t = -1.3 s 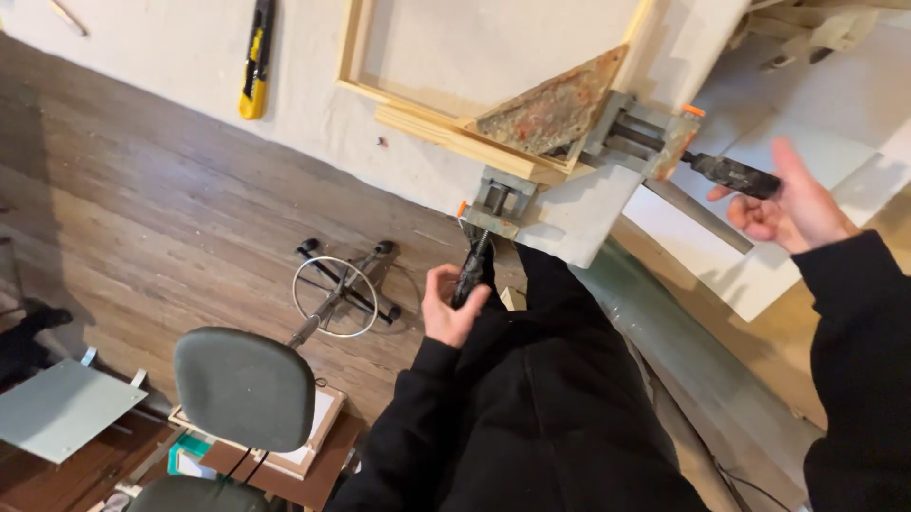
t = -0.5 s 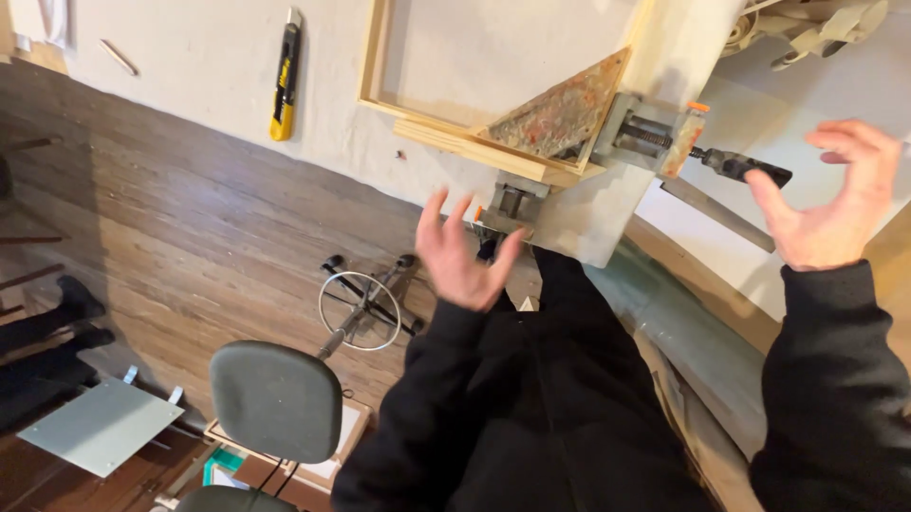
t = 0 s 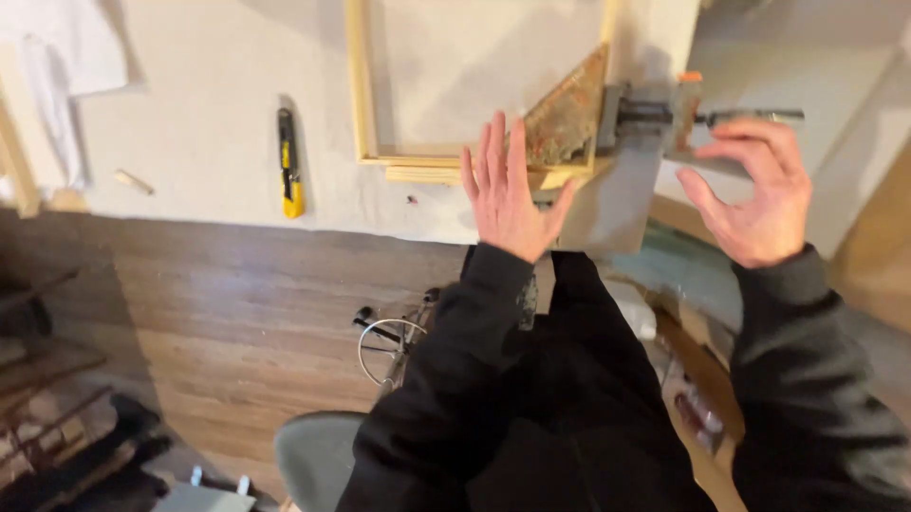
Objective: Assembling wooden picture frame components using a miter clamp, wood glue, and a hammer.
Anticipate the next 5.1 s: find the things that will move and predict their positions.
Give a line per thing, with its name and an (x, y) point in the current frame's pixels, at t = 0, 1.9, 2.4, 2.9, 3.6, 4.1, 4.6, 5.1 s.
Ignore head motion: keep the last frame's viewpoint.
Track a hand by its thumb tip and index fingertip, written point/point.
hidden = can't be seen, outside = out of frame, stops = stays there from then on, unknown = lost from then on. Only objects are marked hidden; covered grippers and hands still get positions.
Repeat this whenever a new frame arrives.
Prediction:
light wooden picture frame: (481, 71) (466, 20) outside (460, 18) (477, 45) stops
yellow and black utility knife: (289, 159) (289, 159) (289, 159) (289, 159) (341, 212) (620, 231) (621, 215) (621, 226)
right hand: (682, 169)/(706, 158) (467, 221)/(474, 183) (361, 136)/(360, 104) (362, 167)/(357, 139) (396, 213)/(356, 168) (598, 204)/(620, 187) (604, 182)/(613, 160) (595, 193)/(600, 172)

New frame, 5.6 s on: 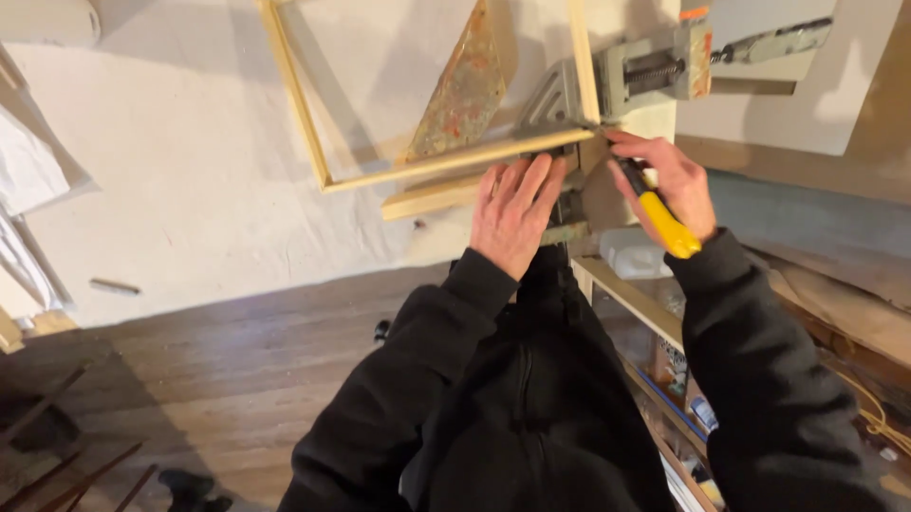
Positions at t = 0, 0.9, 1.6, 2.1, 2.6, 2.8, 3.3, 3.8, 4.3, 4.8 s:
light wooden picture frame: (434, 64) (434, 64) (434, 64) (434, 64) (434, 64) (434, 64) (434, 64) (432, 69) (434, 76) (429, 82)
paint-stained triangular block: (463, 92) (463, 92) (463, 92) (463, 92) (463, 92) (463, 92) (463, 92) (463, 92) (463, 92) (480, 81)
yellow and black utility knife: (651, 202) (647, 217) (659, 240) (453, 269) (261, 224) (229, 239) stops
left hand: (540, 201)/(556, 162) (534, 199)/(551, 162) (571, 266)/(558, 230) (324, 340)/(336, 333) (296, 386)/(340, 407) (360, 351)/(373, 308) (323, 191)/(296, 170) (330, 183)/(314, 155) (345, 189)/(315, 163) (441, 100)/(442, 58)
right hand: (611, 179)/(615, 159) (610, 180)/(616, 160) (616, 242)/(617, 228) (420, 276)/(418, 275) (276, 244)/(248, 242) (258, 386)/(257, 386) (495, 188)/(489, 140) outside (560, 29)/outside (551, 1)/outside

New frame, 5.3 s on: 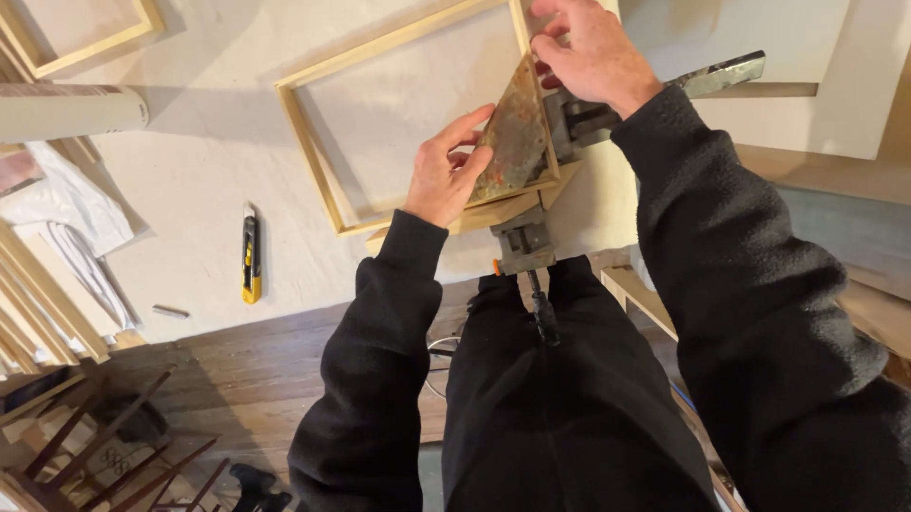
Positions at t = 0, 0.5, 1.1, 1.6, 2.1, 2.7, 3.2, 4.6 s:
light wooden picture frame: (424, 121) (419, 125) (402, 142) (390, 146) (393, 147) (404, 144) (437, 137) (437, 137)
paint-stained triangular block: (512, 139) (500, 157) (462, 191) (457, 191) (467, 186) (485, 169) (527, 133) (534, 136)
loose wooden strip with mitered end: (477, 218) (477, 218) (456, 226) (454, 226) (462, 224) (476, 214) (507, 200) (514, 198)
left hand: (486, 150)/(489, 107) (482, 160)/(482, 123) (411, 245)/(423, 214) (411, 248)/(422, 215) (411, 250)/(414, 233) (489, 241)/(514, 212) (511, 224)/(529, 208) (520, 222)/(535, 208)
right hand: (538, 38)/(538, 9) (507, 119)/(498, 77) (499, 218)/(455, 180) (498, 211)/(445, 181) (501, 193)/(467, 162) (509, 184)/(480, 156) (541, 319)/(560, 290) (558, 321)/(556, 306)

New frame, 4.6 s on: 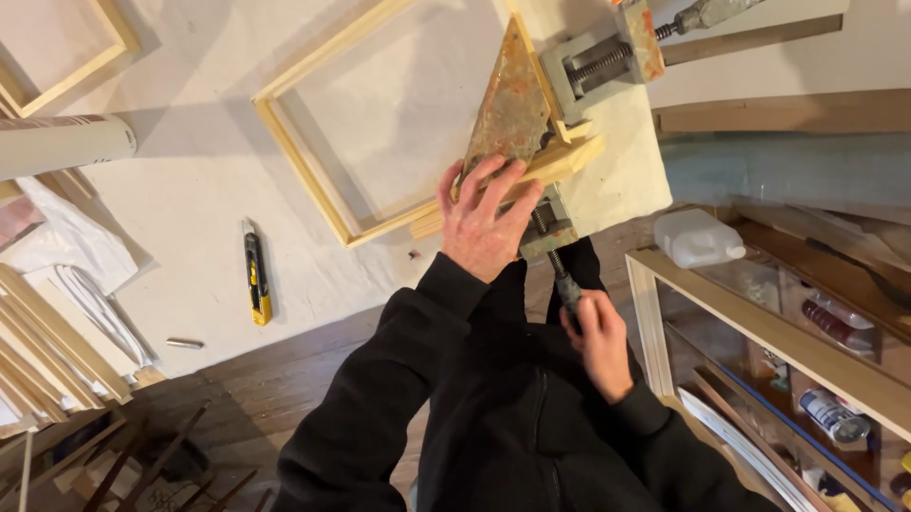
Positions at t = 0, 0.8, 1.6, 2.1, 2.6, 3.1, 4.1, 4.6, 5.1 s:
paint-stained triangular block: (512, 107) (515, 108) (527, 129) (515, 139) (512, 136) (513, 132) (511, 134) (520, 130) (509, 137)
loose wooden strip with mitered end: (512, 185) (516, 186) (511, 217) (505, 228) (506, 229) (500, 221) (502, 223) (505, 215) (499, 221)
black clamp screw handle: (719, 10) (719, 10) (719, 10) (719, 10) (719, 10) (725, 50) (721, 52) (729, 60) (710, 54)
black clamp screw handle: (569, 294) (572, 298) (568, 323) stops
left hand: (521, 206)/(534, 187) (528, 207)/(536, 187) (559, 226)/(562, 179) (564, 217)/(560, 162) (562, 212)/(563, 164) (563, 213)/(560, 163) (561, 219)/(558, 167) (565, 214)/(563, 163) (557, 210)/(551, 167)
right hand: (584, 305)/(581, 292) (587, 293)/(559, 302) (608, 69)/(593, 38) outside (527, 1)/outside (729, 64)/(711, 43) (722, 70)/(714, 37) (720, 40)/(718, 73) (702, 34)/(705, 57)

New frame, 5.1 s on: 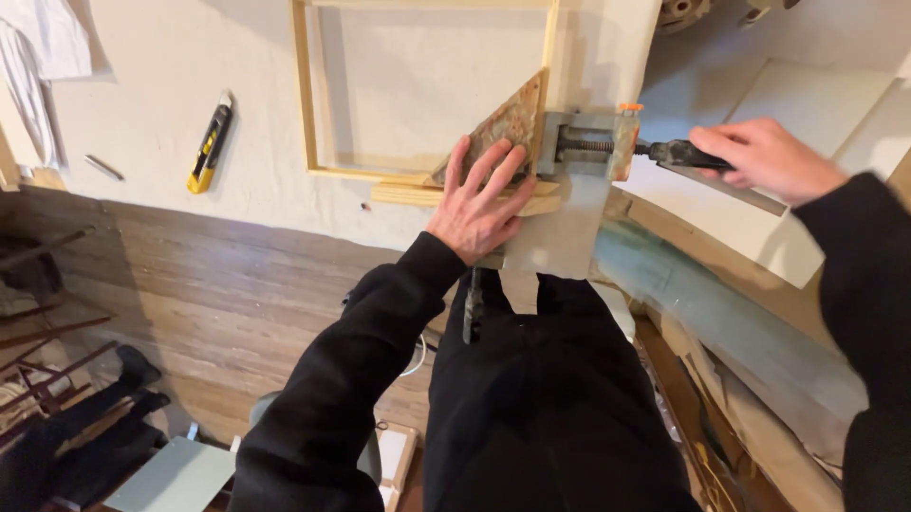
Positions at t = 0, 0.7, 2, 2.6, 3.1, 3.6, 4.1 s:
light wooden picture frame: (424, 85) (424, 85) (424, 85) (435, 47) (435, 58) stops
paint-stained triangular block: (510, 131) (496, 130) (508, 119) (496, 116) stops
loose wooden strip with mitered end: (464, 198) (460, 203) (492, 174) (441, 163) (435, 157) stops
black clamp screw handle: (697, 155) (671, 151) hidden hidden hidden hidden hidden
left hand: (515, 215)/(529, 178) (504, 219)/(518, 182) (464, 165)/(493, 125) (384, 146)/(402, 138) stops
right hand: (699, 137)/(692, 155) (664, 157)/(685, 158) (450, 214)/(539, 192) (450, 209)/(512, 183) (454, 210)/(507, 183) (501, 197)/(536, 190) (524, 165)/(538, 163)

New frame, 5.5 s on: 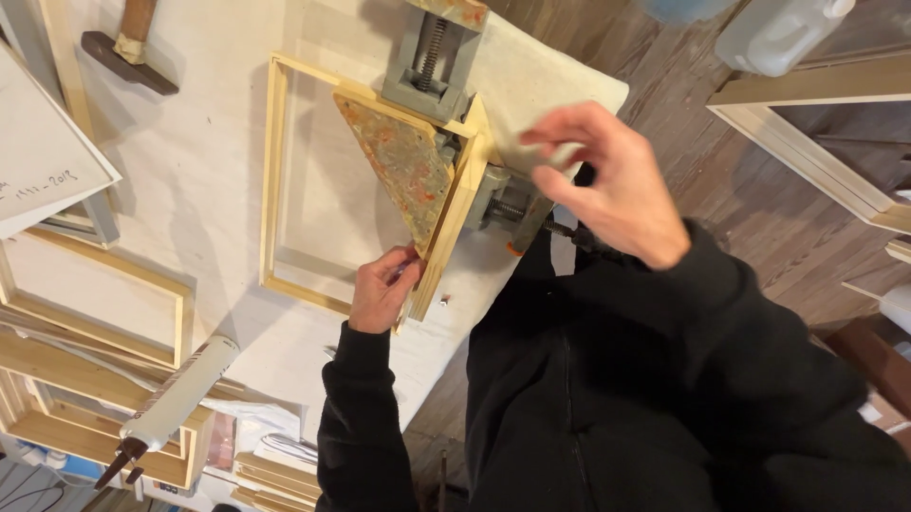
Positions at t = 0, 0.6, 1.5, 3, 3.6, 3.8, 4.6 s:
paint-stained triangular block: (406, 164) (406, 164) (406, 164) (389, 152) (382, 149) (401, 160) (401, 160)
black clamp screw handle: (598, 245) (610, 252) (606, 254) (580, 251) (571, 252) (556, 261) (556, 261)
left hand: (418, 266)/(426, 252) (421, 267)/(428, 251) (416, 262)/(415, 239) (467, 204)/(465, 149) (457, 216)/(440, 165) (414, 302)/(393, 293) (465, 351)/(458, 340)
right hand: (543, 177)/(539, 137) (605, 272)/(617, 233) (600, 261)/(600, 238) (557, 257)/(594, 251) (549, 274)/(570, 255) (582, 274)/(582, 239) (443, 386)/(411, 390)

